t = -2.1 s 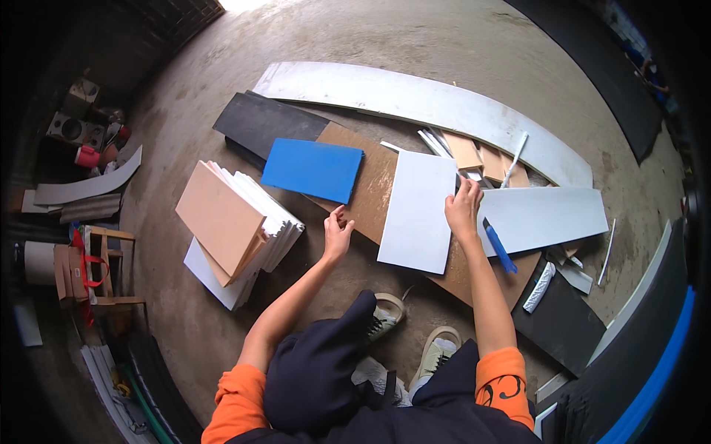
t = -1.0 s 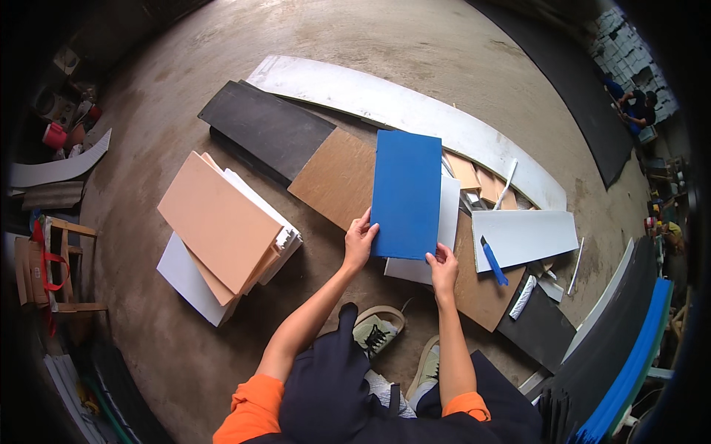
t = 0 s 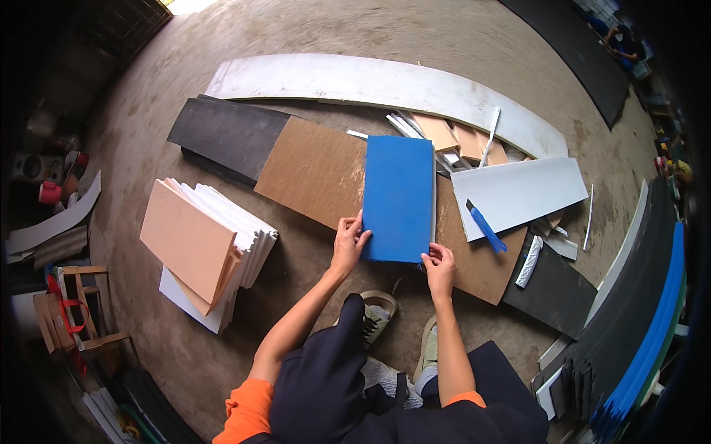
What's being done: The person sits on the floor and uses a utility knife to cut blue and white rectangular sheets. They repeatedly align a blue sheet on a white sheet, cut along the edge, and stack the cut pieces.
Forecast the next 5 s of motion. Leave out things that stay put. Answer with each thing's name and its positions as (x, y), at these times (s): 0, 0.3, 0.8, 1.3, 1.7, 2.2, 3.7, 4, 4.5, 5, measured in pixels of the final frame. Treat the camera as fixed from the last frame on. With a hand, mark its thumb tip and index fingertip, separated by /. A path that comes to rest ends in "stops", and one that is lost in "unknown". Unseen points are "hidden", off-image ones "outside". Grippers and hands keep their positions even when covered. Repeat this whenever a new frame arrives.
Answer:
left hand: (370, 232)/(363, 210) (376, 238)/(367, 214) (375, 240)/(371, 211) (380, 203)/(361, 166) (385, 178)/(372, 147) (380, 170)/(393, 134) (363, 235)/(360, 209) (360, 235)/(359, 209) (359, 236)/(359, 211) (374, 213)/(364, 174)
right hand: (424, 254)/(431, 245) (429, 253)/(436, 244) (431, 253)/(438, 243) (430, 253)/(437, 242) (429, 255)/(435, 244) (427, 255)/(433, 245) (421, 253)/(428, 239) (431, 249)/(429, 242) (424, 252)/(428, 246) (476, 228)/(488, 211)

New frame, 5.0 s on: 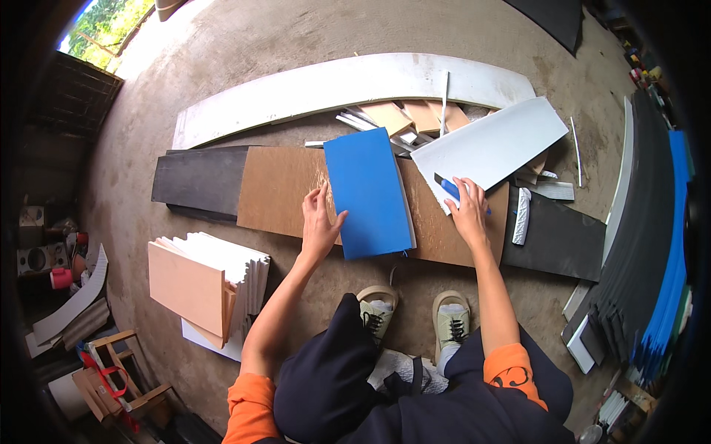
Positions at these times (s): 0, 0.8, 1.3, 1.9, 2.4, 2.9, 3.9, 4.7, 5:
blue utility knife: (455, 191) (396, 156) (401, 169) (416, 266) (401, 149) (403, 162) (404, 150) (419, 262) (404, 153)
left hand: (346, 215)/(324, 182) (386, 235)/(372, 170) stops
right hand: (452, 199)/(458, 180) (391, 144)/(399, 141) (398, 163)/(404, 159) (415, 274)/(421, 271) (402, 152)/(407, 148) (394, 151)/(399, 152) (402, 144)/(406, 141) (420, 272)/(424, 266) (404, 153)/(409, 152)

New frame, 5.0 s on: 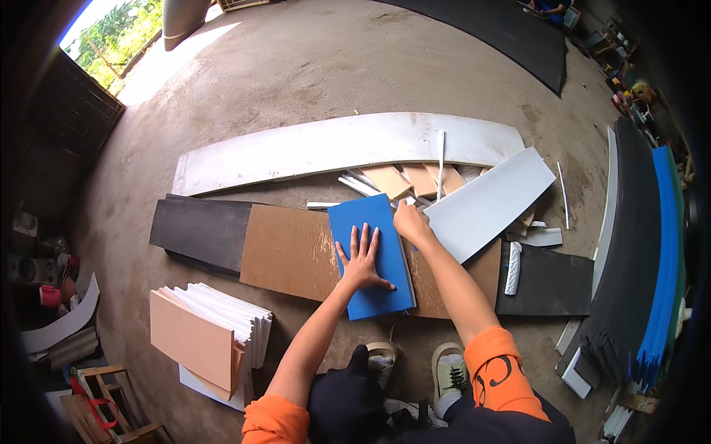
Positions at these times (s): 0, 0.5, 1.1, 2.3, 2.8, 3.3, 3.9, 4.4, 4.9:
blue rectangular sheet: (371, 256) (367, 256) (366, 255) (364, 254) (365, 254) (323, 289) stops
short white rectangular sheet: hidden hidden hidden hidden (400, 254) (408, 233) (432, 291) (438, 294) (439, 300)
blue utility knife: (401, 214) (398, 237) (408, 238) (428, 307) (419, 277) (493, 273) (494, 320) (504, 293) (497, 296)
left hand: (391, 290)/(374, 230) (388, 289)/(371, 229) (387, 287)/(370, 227) (385, 277)/(368, 225) (399, 257)/(360, 222) (358, 198)/(316, 158) (441, 272)/(444, 247) (473, 261)/(469, 248) (479, 260)/(480, 245)
right hand: (401, 214)/(405, 211) (395, 239)/(398, 237) (405, 243)/(411, 243) (420, 302)/(429, 301) (408, 278)/(416, 275) (479, 276)/(488, 270) (497, 309)/(493, 300) (499, 309)/(500, 307) (491, 311)/(494, 309)

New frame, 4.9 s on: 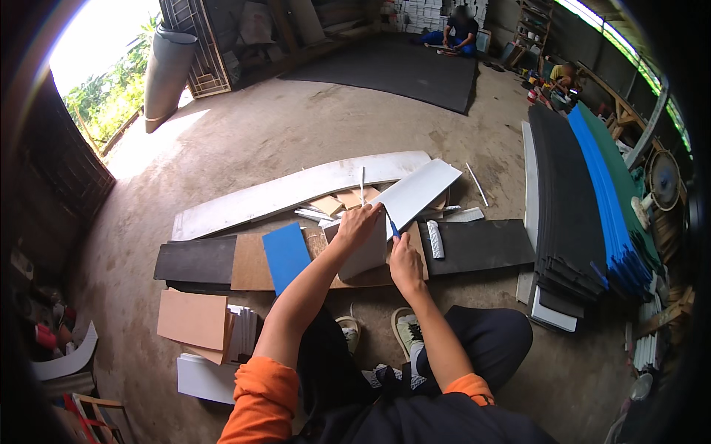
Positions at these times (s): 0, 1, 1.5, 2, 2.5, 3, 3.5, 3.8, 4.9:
blue utility knife: (396, 230) (391, 235) (394, 231) (396, 237) (392, 236) (382, 240) (383, 239) (385, 245) (386, 285)
left hand: (378, 214)/(377, 207) (375, 223)/(372, 217) (379, 233)/(376, 223) (379, 231)/(375, 224) (378, 228)/(372, 221) (381, 221)/(371, 208) (384, 224)/(378, 221) (384, 223)/(377, 220) (376, 225)/(370, 220)
right hand: (394, 238)/(401, 243) (390, 242)/(397, 248) (394, 239)/(400, 246) (398, 247)/(404, 254) (394, 245)/(400, 251) (382, 251)/(390, 249) (384, 249)/(392, 247) (384, 253)/(393, 252) (383, 290)/(391, 290)

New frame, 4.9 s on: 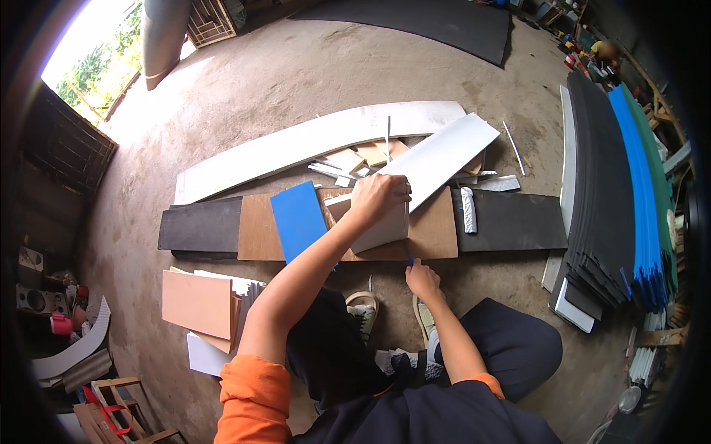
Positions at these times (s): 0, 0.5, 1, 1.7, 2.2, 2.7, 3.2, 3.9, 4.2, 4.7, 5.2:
short white rectangular sheet: (378, 224) (364, 222) (366, 224) (362, 221) (361, 213) (350, 205) (351, 203) (353, 205) (356, 212) (326, 217) (309, 176)
blue utility knife: (411, 261) (401, 247) (402, 244) (396, 237) (394, 237) (397, 261) (402, 254) (401, 248) (410, 261) (443, 195) (433, 202)
thin white offcut strip: hidden (390, 206) (395, 204) (395, 199) (391, 195) (392, 200) (392, 198) (401, 196) (385, 161) (357, 188) (357, 188)
left hand: (408, 199)/(400, 191) (392, 195)/(383, 189) (400, 195)/(393, 183) (398, 188)/(389, 178) (395, 185)/(387, 176) (395, 186)/(387, 176) (393, 182)/(385, 174) (392, 179)/(384, 172) (385, 173)/(375, 163) (326, 178)/(315, 159) (279, 215)/(266, 207)
right hand: (408, 267)/(416, 266) (400, 257)/(409, 255) (400, 251)/(408, 251) (395, 244)/(403, 243) (392, 246)/(401, 244) (394, 266)/(401, 264) (399, 260)/(406, 259) (399, 258)/(407, 258) (409, 267)/(418, 268) (434, 199)/(443, 200) (433, 210)/(434, 203)

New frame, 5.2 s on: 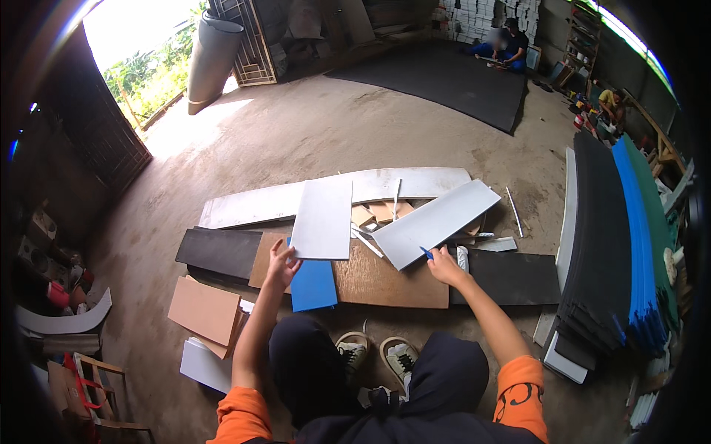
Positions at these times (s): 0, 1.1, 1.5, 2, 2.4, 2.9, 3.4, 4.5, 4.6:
short white rectangular sheet: (323, 220) (198, 288) (198, 310) stops
blue utility knife: (428, 254) hidden hidden hidden hidden (389, 277) (390, 279) (474, 217) (441, 218)
long white sheet: (437, 222) (437, 222) (437, 222) (437, 222) (437, 222) (437, 222) (437, 222) (426, 237) (408, 254)
left hand: (292, 249)/(283, 241) (227, 324)/(210, 318) (220, 334)/(202, 342) (221, 327)/(201, 335) (223, 326)/(194, 327) (315, 303)/(308, 287) (308, 282)/(306, 275) (363, 273)/(360, 266) (328, 290)/(331, 284)
right hand: (428, 262)/(430, 256) (244, 274)/(240, 261) (233, 295)/(233, 282) (237, 304)/(234, 285) (235, 300)/(231, 280) (406, 276)/(405, 269) (402, 289)/(402, 276) (472, 228)/(472, 223) (441, 229)/(442, 224)

